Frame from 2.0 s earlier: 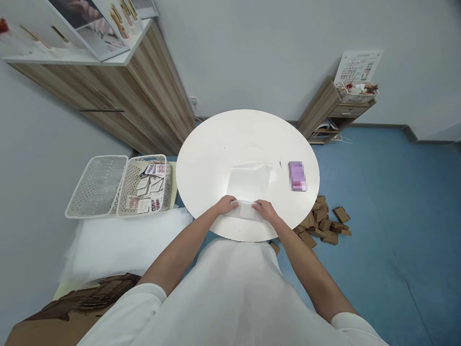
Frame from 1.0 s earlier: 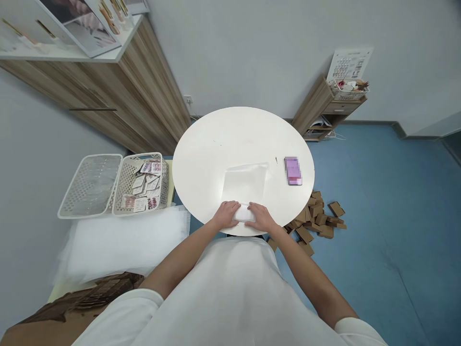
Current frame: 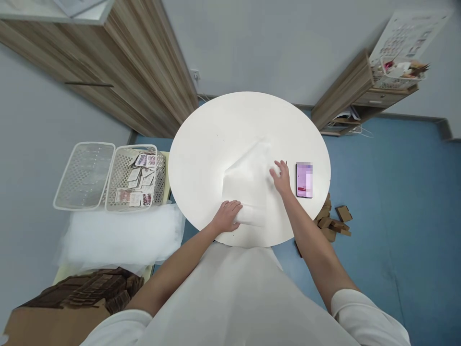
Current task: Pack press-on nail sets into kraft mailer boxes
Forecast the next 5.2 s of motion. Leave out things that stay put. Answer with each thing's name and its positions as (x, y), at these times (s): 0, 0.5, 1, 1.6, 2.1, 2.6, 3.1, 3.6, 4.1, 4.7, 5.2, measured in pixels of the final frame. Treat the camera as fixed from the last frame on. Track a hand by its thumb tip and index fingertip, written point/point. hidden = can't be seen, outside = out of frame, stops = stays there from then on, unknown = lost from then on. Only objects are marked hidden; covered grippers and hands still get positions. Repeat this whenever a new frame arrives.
white foam wrap with nail set: (246, 190) (252, 200) (260, 203) (245, 194) (245, 206) (244, 198) (244, 201) (247, 204) (241, 208) (239, 200) (238, 201)
left hand: (239, 224)/(244, 208) (236, 244)/(244, 226) (248, 251)/(255, 234) (240, 223)/(245, 207) (240, 230)/(244, 216) (230, 199)/(227, 202) (229, 201)/(225, 198) (239, 219)/(246, 209) (237, 227)/(239, 219) (222, 204)/(216, 208) (227, 205)/(225, 191)
right hand: (271, 171)/(275, 164) (270, 173)/(274, 168) (250, 184)/(264, 169) (250, 190)/(254, 175) (247, 229)/(247, 219) (258, 205)/(258, 202) (264, 213)/(265, 204) (250, 222)/(250, 211) (246, 228)/(246, 220) (258, 203)/(258, 204) (251, 211)/(251, 200)

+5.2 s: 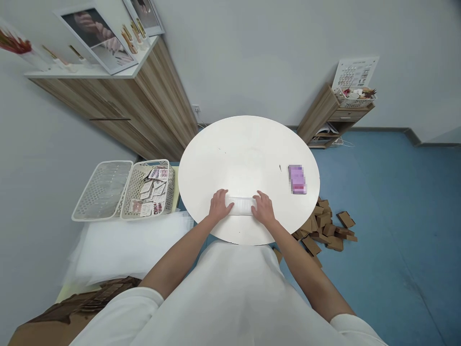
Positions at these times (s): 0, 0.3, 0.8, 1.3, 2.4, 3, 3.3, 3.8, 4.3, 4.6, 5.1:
white foam wrap with nail set: (241, 201) (244, 203) (245, 211) (243, 202) (242, 198) (247, 202) (244, 202) (246, 198) (243, 201) (247, 197) (249, 194)
left hand: (232, 205)/(229, 193) (237, 217)/(242, 206) (239, 232)/(242, 217) (232, 207)/(227, 211) (242, 221)/(248, 207) (253, 229)/(256, 211) (252, 233)/(258, 215) (245, 224)/(247, 210) (234, 205)/(225, 203) (241, 209)/(240, 209) (256, 225)/(253, 210)
right hand: (254, 208)/(253, 199) (250, 219)/(249, 208) (251, 232)/(251, 222) (253, 204)/(255, 208) (257, 205)/(261, 197) (261, 205)/(260, 209) (259, 210)/(257, 207) (253, 212)/(253, 201) (251, 207)/(248, 197) (250, 207)/(248, 197) (253, 201)/(249, 198)

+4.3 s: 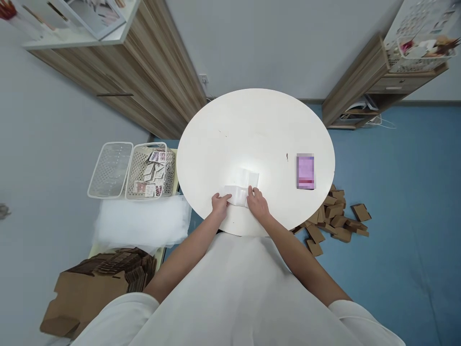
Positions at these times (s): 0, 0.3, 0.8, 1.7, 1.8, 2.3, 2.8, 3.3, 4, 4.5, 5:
white foam wrap with nail set: (241, 190) (245, 187) (247, 185) (246, 186) (247, 189) (247, 190) (251, 190) (252, 191) (222, 181) (192, 163) (189, 162)
left hand: (231, 194)/(222, 191) (237, 200)/(236, 200) (251, 217)/(250, 202) (250, 205)/(249, 191) (250, 214)/(248, 194) (245, 200)/(245, 196) (245, 196)/(246, 188) (245, 194)/(244, 187) (216, 194)/(216, 182) (187, 177)/(186, 164) (188, 179)/(180, 167)
right hand: (248, 197)/(247, 187) (248, 197)/(247, 187) (251, 192)/(248, 188) (252, 206)/(246, 192) (253, 209)/(246, 196) (253, 196)/(253, 198) (252, 201)/(252, 192) (252, 205)/(255, 194) (222, 192)/(228, 181) (188, 178)/(196, 162) (191, 186)/(200, 165)

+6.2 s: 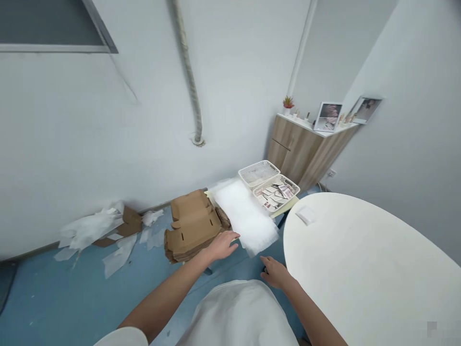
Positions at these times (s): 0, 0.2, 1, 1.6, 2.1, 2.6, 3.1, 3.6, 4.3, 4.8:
kraft mailer box: (193, 223) (193, 223) (196, 223) (196, 223) (196, 220) (195, 221) (206, 223) (261, 239) (346, 291) (347, 286)
left hand: (238, 244)/(241, 238) (218, 242)/(220, 234) (207, 247)/(202, 231) (208, 243)/(202, 233) (200, 237)/(201, 242) (194, 237)/(199, 236) (213, 255)/(211, 244) (229, 238)/(227, 231) (311, 262)/(311, 262) (324, 270)/(319, 266)
right hand: (264, 274)/(260, 257) (248, 269)/(245, 255) (217, 228)/(215, 223) (219, 219)/(215, 223) (218, 221)/(216, 214) (214, 226)/(220, 214) (231, 224)/(230, 216) (291, 256)/(290, 253) outside outside/(393, 332)

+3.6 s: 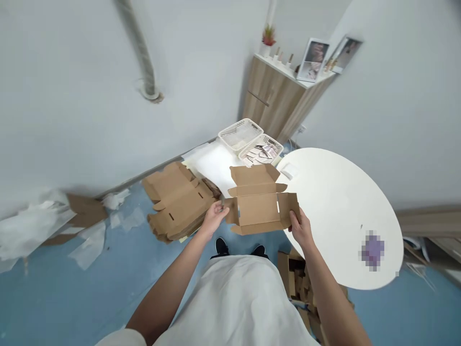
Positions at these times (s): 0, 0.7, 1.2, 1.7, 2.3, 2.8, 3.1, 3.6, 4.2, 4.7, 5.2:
kraft mailer box: (259, 202) (329, 223) (327, 217) (331, 206) (320, 214) (319, 222) (317, 221) (312, 219) (314, 220) stops
left hand: (227, 207)/(222, 201) (300, 210)/(299, 210) (305, 212)/(301, 210) (322, 233)/(325, 228) (301, 221)/(303, 227) (301, 223)/(317, 218) (298, 225)/(315, 216) (289, 214)/(289, 198) (303, 222)/(299, 214) (294, 221)/(290, 219) (298, 229)/(298, 207)
right hand: (291, 212)/(287, 208) (355, 248)/(346, 248) (341, 245)/(343, 236) (349, 210)/(351, 206) (338, 222)/(335, 222) (334, 239)/(332, 238) (331, 234)/(345, 232) (308, 243)/(319, 227) (304, 239)/(319, 226) (305, 251)/(318, 228) (306, 249)/(318, 227)

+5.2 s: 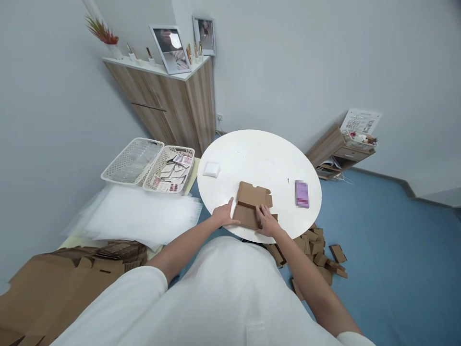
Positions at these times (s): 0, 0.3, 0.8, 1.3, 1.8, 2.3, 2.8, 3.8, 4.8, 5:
white foam wrap with nail set: (212, 169) (212, 169) (212, 169) (212, 169) (212, 169) (212, 169) (212, 169) (218, 177) (266, 196) (265, 200)
kraft mailer box: (252, 206) (251, 206) (252, 205) (252, 206) (258, 199) (266, 191) (268, 188) stops
left hand: (240, 223)/(234, 201) (239, 228)/(239, 201) (241, 227)/(241, 200) (242, 224)/(239, 208) (252, 216)/(246, 203) (258, 209)/(253, 192) (248, 198)/(242, 184) (213, 180)/(213, 176) (260, 197)/(258, 191) (259, 202)/(260, 195)
right hand: (257, 234)/(257, 207) (255, 229)/(262, 205) (269, 217)/(266, 217) (264, 222)/(265, 220) (270, 214)/(272, 212) (276, 210)/(279, 203) (278, 202)/(287, 197) (222, 179)/(225, 181) (270, 201)/(271, 197) (268, 203)/(269, 200)

